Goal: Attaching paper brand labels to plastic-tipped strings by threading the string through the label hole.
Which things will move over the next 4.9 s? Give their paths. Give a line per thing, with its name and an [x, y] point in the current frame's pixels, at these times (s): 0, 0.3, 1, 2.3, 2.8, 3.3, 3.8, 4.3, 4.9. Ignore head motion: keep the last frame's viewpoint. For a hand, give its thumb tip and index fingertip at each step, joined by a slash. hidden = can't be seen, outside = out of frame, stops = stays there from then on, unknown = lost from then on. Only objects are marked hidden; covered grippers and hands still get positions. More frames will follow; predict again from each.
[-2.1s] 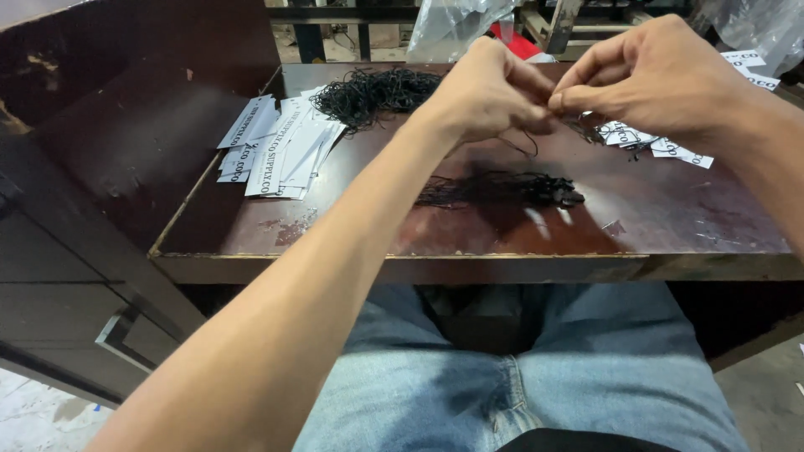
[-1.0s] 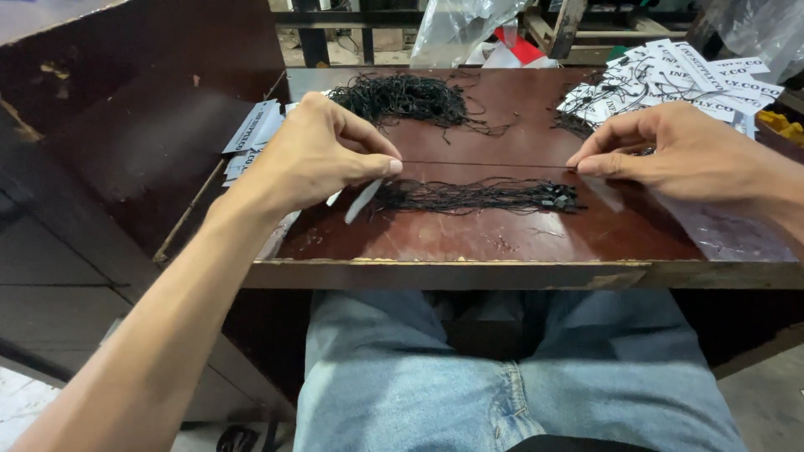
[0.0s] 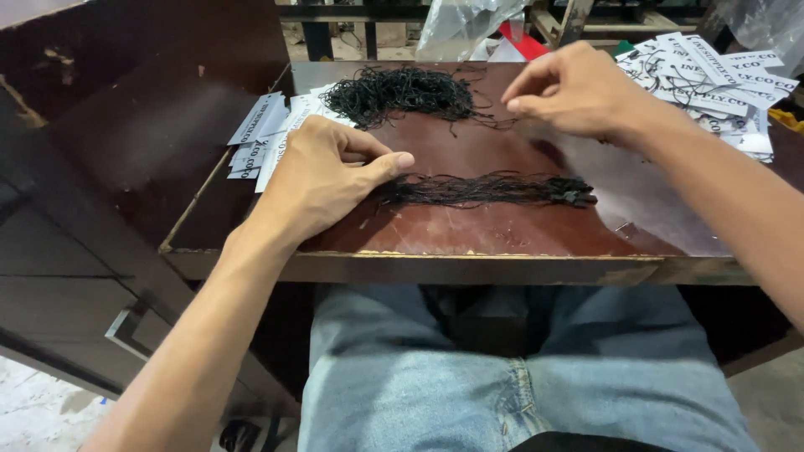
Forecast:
left hand: [411, 158]/[407, 167] [408, 159]/[406, 168] [411, 159]/[407, 170] [410, 161]/[403, 178] [412, 159]/[407, 171] [415, 157]/[414, 172] [422, 129]/[417, 155] [485, 100]/[479, 108] [461, 98]/[459, 85]
right hand: [509, 108]/[504, 112] [449, 94]/[454, 77] [506, 82]/[498, 73] [461, 121]/[473, 124] [473, 122]/[483, 105] [510, 135]/[515, 130] [518, 149]/[518, 142] [462, 149]/[471, 140] [459, 118]/[451, 99]

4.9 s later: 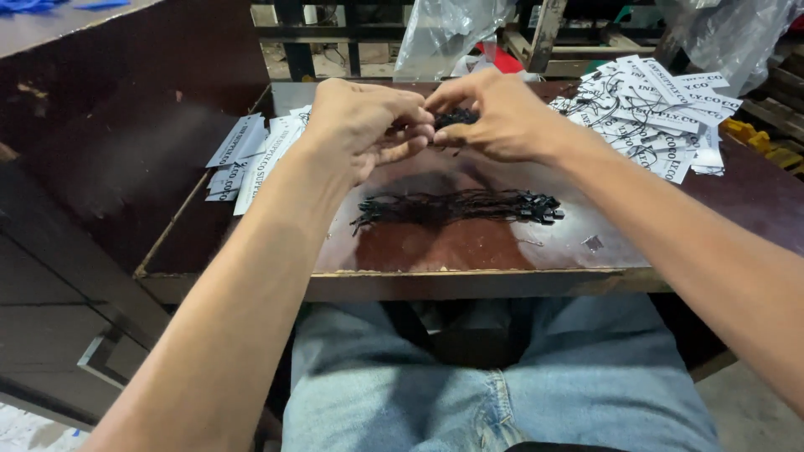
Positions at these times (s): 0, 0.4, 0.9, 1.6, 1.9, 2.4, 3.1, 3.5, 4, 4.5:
black plastic-tipped string: hidden hidden hidden [468, 95] [470, 129] [443, 98] [435, 85] [443, 78] stops
left hand: [428, 122]/[426, 110] [430, 100]/[431, 85] [418, 115]/[417, 112] [390, 126]/[392, 125] [406, 123]/[406, 125] [439, 91]/[410, 38] [416, 80]/[424, 39] [464, 69]/[452, 67] [448, 97]/[436, 92] [373, 74]/[374, 81]
right hand: [429, 139]/[422, 121] [443, 132]/[437, 131] [443, 106]/[439, 110] [474, 77]/[469, 71] [473, 128]/[472, 110] [427, 89]/[439, 109] [432, 74]/[446, 86] [436, 73]/[444, 82] [461, 64]/[458, 64] [523, 94]/[520, 90]

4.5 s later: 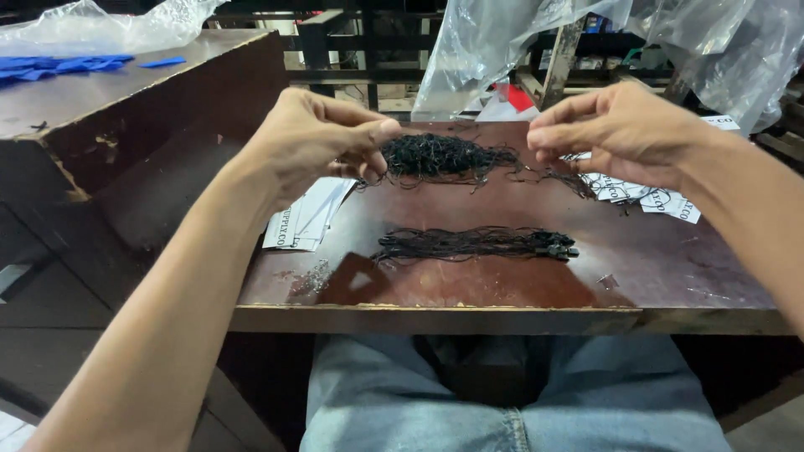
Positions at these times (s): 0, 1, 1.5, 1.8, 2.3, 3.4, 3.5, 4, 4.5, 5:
black plastic-tipped string: hidden hidden [469, 172] [469, 178] [485, 174] [519, 169] [518, 167] [522, 160] [507, 191] [516, 184]
left hand: [398, 130]/[398, 134] [401, 173]/[384, 227] [398, 168]/[395, 199] [395, 161]/[393, 195] [433, 151]/[422, 205] [470, 172]/[468, 174] [462, 168]/[461, 171] [476, 160]/[473, 173] [425, 195]/[441, 202] [422, 166]/[434, 165]
right hand: [534, 143]/[531, 139] [526, 178]/[524, 181] [479, 162]/[483, 160] [477, 174]/[479, 168] [504, 173]/[504, 169] [551, 151]/[556, 156] [553, 154]/[558, 157] [560, 162]/[563, 160] [569, 194]/[569, 197] [581, 196]/[581, 199]

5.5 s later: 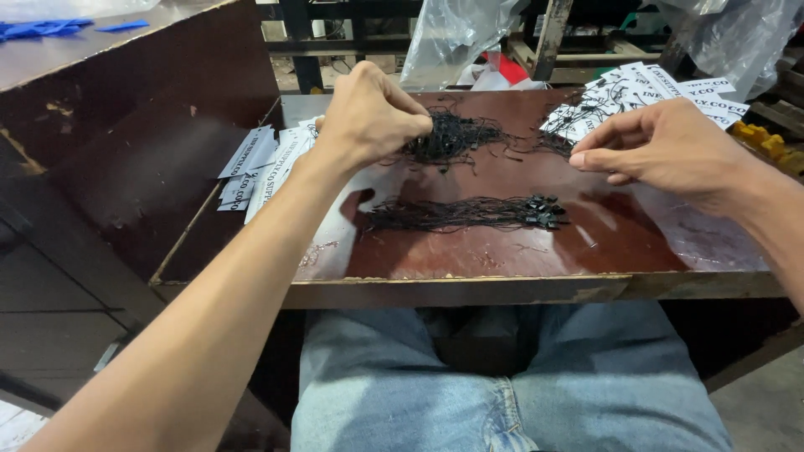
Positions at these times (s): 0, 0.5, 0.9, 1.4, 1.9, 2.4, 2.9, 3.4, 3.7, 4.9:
black plastic-tipped string: [505, 146] [519, 174] [546, 128] [485, 140] [475, 182] [474, 201] hidden hidden hidden hidden
left hand: [418, 122]/[429, 123] [434, 124]/[433, 108] [508, 165]/[516, 159] [425, 125]/[422, 146] [399, 201]/[398, 199] [412, 178]/[399, 187] [417, 168]/[422, 159] [388, 150]/[403, 150] [418, 164]/[406, 153] [404, 162]/[410, 145]
right hand: [572, 164]/[573, 166] [565, 167]/[562, 170] [578, 87]/[582, 83] [546, 151]/[546, 153] [553, 186]/[546, 190] [546, 197]/[538, 209] [435, 149]/[434, 126] [474, 117]/[461, 105] [446, 160]/[439, 151] [447, 163]/[445, 144]

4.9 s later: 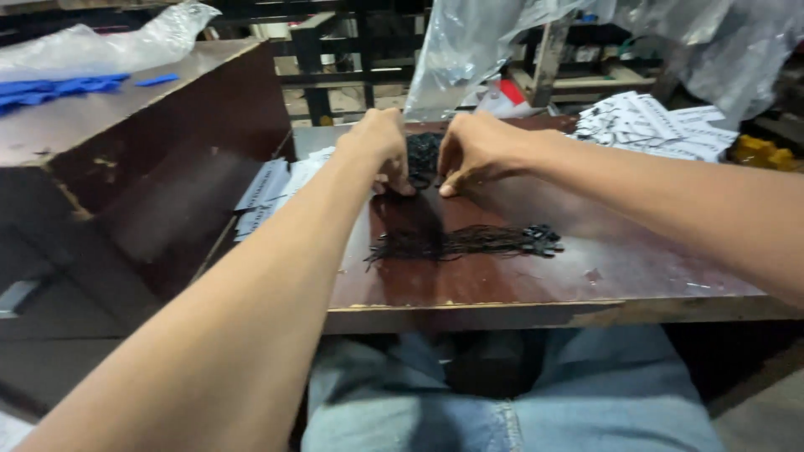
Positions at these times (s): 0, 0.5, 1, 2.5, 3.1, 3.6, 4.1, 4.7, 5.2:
black plastic-tipped string: hidden hidden hidden [441, 183] [437, 152] [454, 136] [477, 136] [480, 186] [468, 232]
left hand: [402, 195]/[407, 181] [420, 199]/[421, 182] [411, 200]/[411, 180] [433, 177]/[417, 170] [451, 162]/[452, 143] [439, 164]/[446, 153] [410, 150]/[422, 146] [414, 189]/[409, 184] [394, 244]/[397, 237]
right hand: [443, 195]/[440, 178] [470, 182]/[456, 172] [451, 107]/[441, 105] [452, 186]/[451, 180] unknown

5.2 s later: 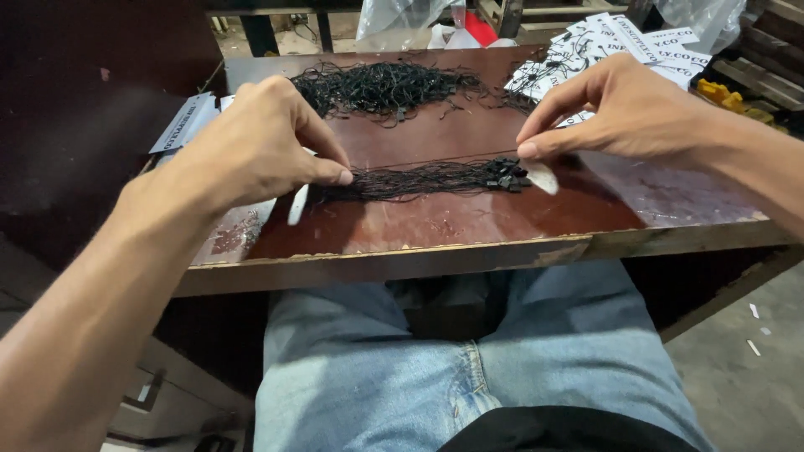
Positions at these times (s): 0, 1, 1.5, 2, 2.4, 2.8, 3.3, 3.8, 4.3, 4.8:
black plastic-tipped string: hidden hidden hidden [396, 121] [425, 119] [458, 121] [454, 134] [435, 127] [449, 100] [449, 113]
left hand: [349, 178]/[352, 170] [345, 187]/[350, 184] [350, 166]/[352, 167] [342, 139]/[346, 158] [338, 131]/[344, 159] [335, 130]/[339, 163] [337, 119]/[344, 154] [455, 108]/[460, 101] [392, 106]/[394, 99] [361, 122]/[363, 119]
right hand: [523, 152]/[521, 152] [528, 162]/[524, 168] [476, 124]/[471, 114] [398, 117]/[399, 110] [427, 117]/[433, 115] [460, 125]/[458, 109] [467, 130]/[454, 118] [459, 115]/[458, 106] [514, 112]/[509, 103] [541, 123]/[536, 114]

